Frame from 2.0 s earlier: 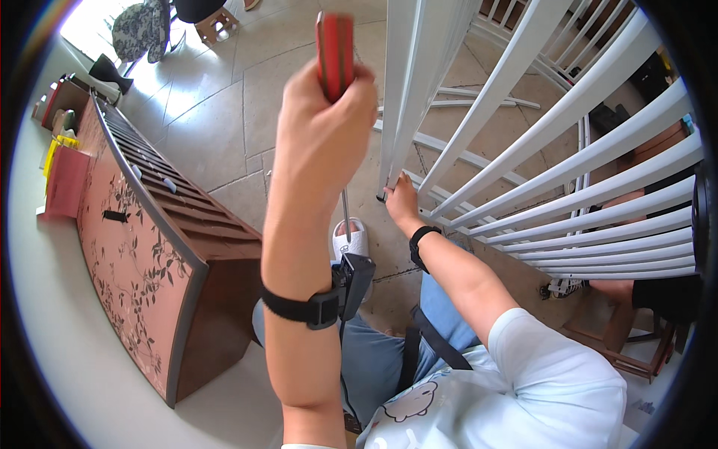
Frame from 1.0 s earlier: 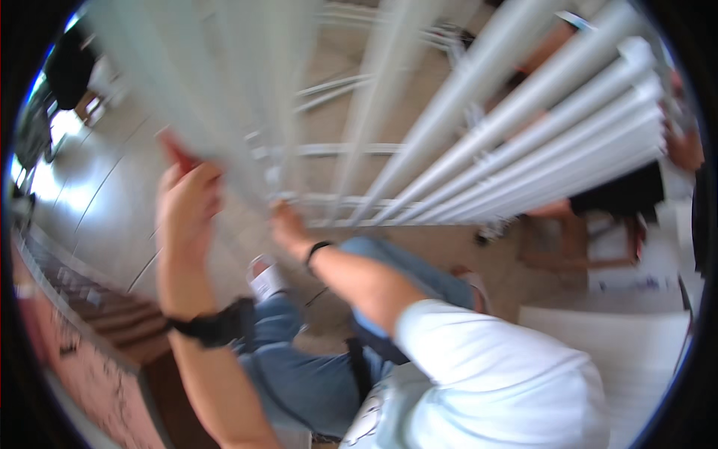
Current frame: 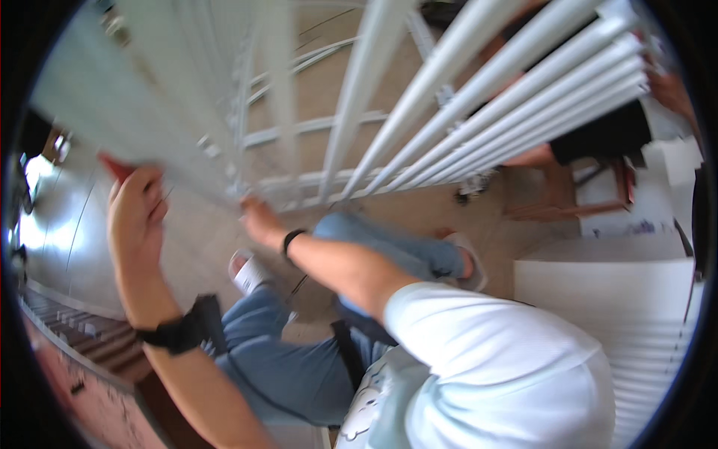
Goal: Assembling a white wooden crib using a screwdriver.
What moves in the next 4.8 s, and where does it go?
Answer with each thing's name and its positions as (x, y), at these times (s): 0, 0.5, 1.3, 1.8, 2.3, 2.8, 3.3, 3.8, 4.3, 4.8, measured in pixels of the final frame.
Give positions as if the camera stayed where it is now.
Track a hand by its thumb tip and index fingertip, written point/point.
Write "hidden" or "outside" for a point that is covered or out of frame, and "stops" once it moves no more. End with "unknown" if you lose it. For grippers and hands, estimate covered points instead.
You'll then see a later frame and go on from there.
red-handled screwdriver: (135, 189) (149, 190) (151, 182) (152, 182) (156, 183) (143, 185) (234, 228) (261, 217) stops
white slatted crib end panel: (449, 95) (449, 95) (449, 95) (449, 95) (449, 95) (441, 93) (442, 65) (388, 71) (377, 87) (382, 76)
left hand: (155, 165)/(148, 173) (168, 160)/(155, 170) (169, 160)/(161, 167) (171, 157)/(163, 165) (179, 161)/(172, 167) (168, 166)/(156, 173) (237, 216)/(236, 219) (253, 199)/(258, 204) (252, 196)/(257, 205) (251, 197)/(256, 199)
right hand: (244, 215)/(243, 202) (254, 202)/(251, 205) (255, 199)/(255, 197) (255, 201)/(255, 196) (258, 202)/(260, 197) (470, 137)/(473, 138) (492, 120)/(498, 134) (495, 118)/(499, 129) (501, 116)/(504, 127) (503, 114)/(507, 125)

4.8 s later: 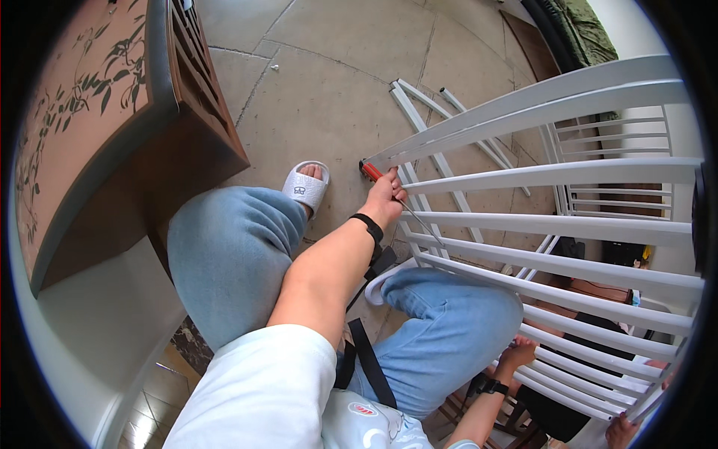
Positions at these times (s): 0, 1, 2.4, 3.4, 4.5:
red-handled screwdriver: (383, 183) (382, 179) hidden outside outside
white slatted crib end panel: (550, 258) (591, 272) (644, 334) (604, 318) (538, 280)
right hand: (533, 338)/(527, 345) (527, 340)/(520, 343) (614, 425)/(627, 412) (626, 396)/(633, 400) (500, 363)/(498, 361)

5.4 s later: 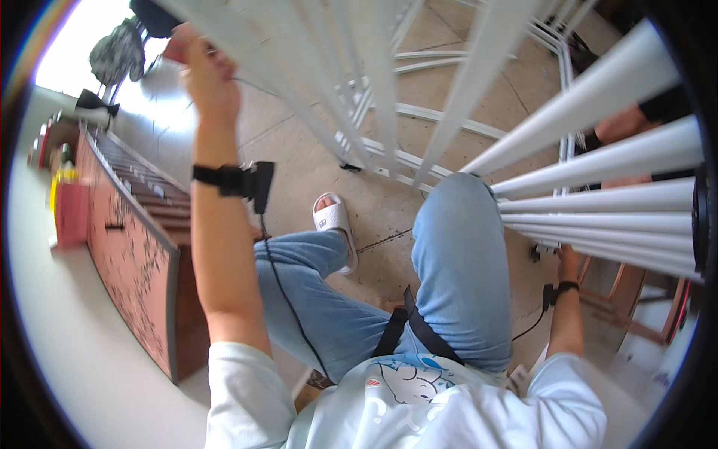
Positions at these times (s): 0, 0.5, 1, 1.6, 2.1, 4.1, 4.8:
red-handled screwdriver: (188, 58) (352, 170) (358, 176) (368, 173) (368, 174) (363, 176) (367, 167)
white slatted crib end panel: (510, 140) (535, 136) (529, 132) (548, 118) (547, 119) (540, 112) (557, 109)
left hand: (210, 32)/(231, 36) (357, 158)/(362, 160) (359, 158)/(360, 160) (369, 156)/(370, 161) (367, 155)/(370, 153) (367, 158)/(377, 161) (367, 156)/(376, 159)
right hand: (568, 248)/(573, 242) (582, 238)/(583, 235) (574, 244)/(575, 239) (583, 241)/(583, 236) (587, 242)/(587, 238) (584, 236)/(578, 235) (585, 237)/(579, 238)

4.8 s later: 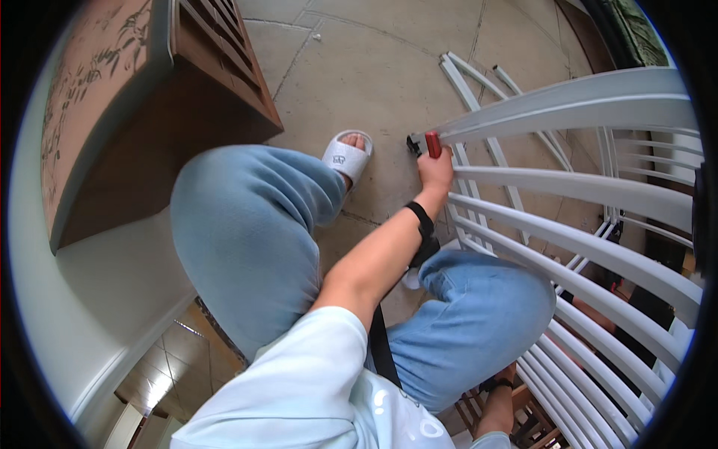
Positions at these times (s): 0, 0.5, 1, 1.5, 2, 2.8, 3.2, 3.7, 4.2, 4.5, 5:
red-handled screwdriver: (434, 152) (437, 147) (428, 153) (390, 212) (407, 119) (389, 128) (368, 106) (362, 105) (346, 97) (395, 125) (457, 244)
white slatted crib end panel: (583, 264) (580, 270) (583, 268) (573, 271) (630, 331) (607, 331) (607, 357) hidden hidden hidden hidden
left hand: (446, 144)/(447, 153) (447, 141)/(446, 150) (440, 148)/(443, 158) (401, 213)/(402, 221) (433, 117)/(429, 129) (417, 120)/(410, 139) (399, 96)/(392, 121) (414, 85)/(400, 102) (383, 67)/(371, 89) (448, 128)/(423, 133) (474, 260)/(450, 263)
right hand: (509, 351)/(504, 346) (512, 356)/(509, 350) (502, 355)/(499, 352) (492, 358)/(498, 346) (521, 365)/(519, 364) (524, 410)/(521, 409) (485, 397)/(484, 399) (480, 342)/(476, 340) (466, 336)/(461, 333) (500, 319)/(500, 312) (490, 291)/(489, 256)

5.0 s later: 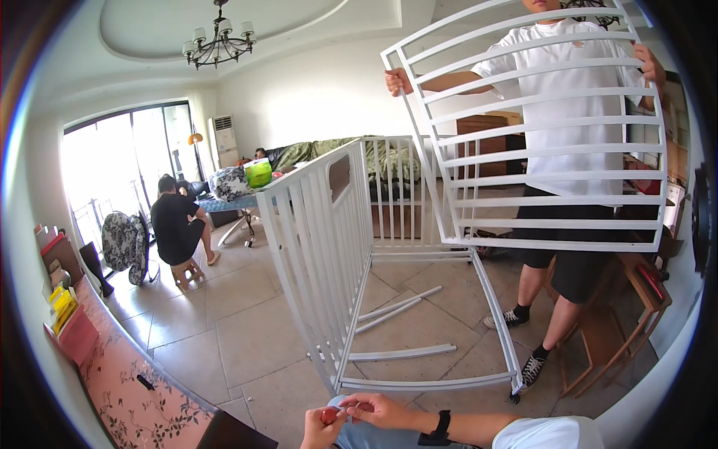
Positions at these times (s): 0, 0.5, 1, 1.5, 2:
red-handled screwdriver: (330, 415) (332, 418) (329, 422) (316, 413) (309, 417)
small metal screw: (346, 406) (349, 412) (353, 415) (359, 404) (371, 420)
left hand: (344, 412)/(340, 422) (351, 414)/(351, 422) (346, 422)/(339, 430) (333, 413)/(333, 417) (324, 415)/(321, 420)
right hand: (350, 412)/(340, 406) (352, 412)/(348, 413) (357, 408)/(353, 410) (361, 403)/(356, 406) (375, 418)/(378, 401)

